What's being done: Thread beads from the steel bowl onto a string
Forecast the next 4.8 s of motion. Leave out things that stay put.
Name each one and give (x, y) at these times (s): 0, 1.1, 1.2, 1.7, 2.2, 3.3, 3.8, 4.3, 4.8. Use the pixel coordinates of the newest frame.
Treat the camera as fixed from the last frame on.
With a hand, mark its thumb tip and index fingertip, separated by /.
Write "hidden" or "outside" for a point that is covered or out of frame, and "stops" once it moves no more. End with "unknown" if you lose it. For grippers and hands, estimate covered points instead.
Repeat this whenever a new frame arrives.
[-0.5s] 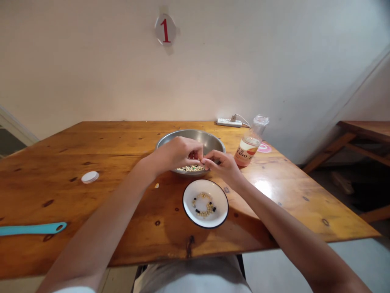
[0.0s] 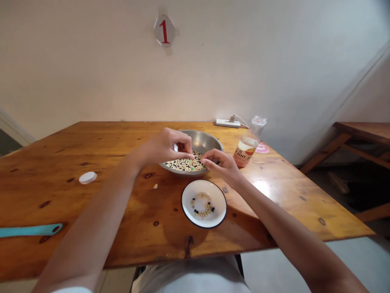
left hand: (195, 158)/(187, 158) (201, 158)/(195, 157) (202, 158)/(196, 157) (195, 154)/(200, 155) (200, 154)/(204, 150) (199, 153)/(199, 150) stops
right hand: (201, 161)/(202, 163) (204, 160)/(201, 160) (204, 160)/(202, 164) (208, 158)/(207, 164) (208, 158)/(208, 165) (209, 159)/(215, 169) stops

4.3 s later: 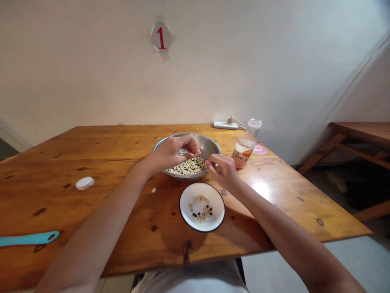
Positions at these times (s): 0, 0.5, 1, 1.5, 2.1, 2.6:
right hand: (207, 162)/(213, 171) (207, 163)/(214, 172) (207, 163)/(215, 173) (207, 164)/(212, 173) (204, 164)/(207, 173) (203, 163)/(201, 162)

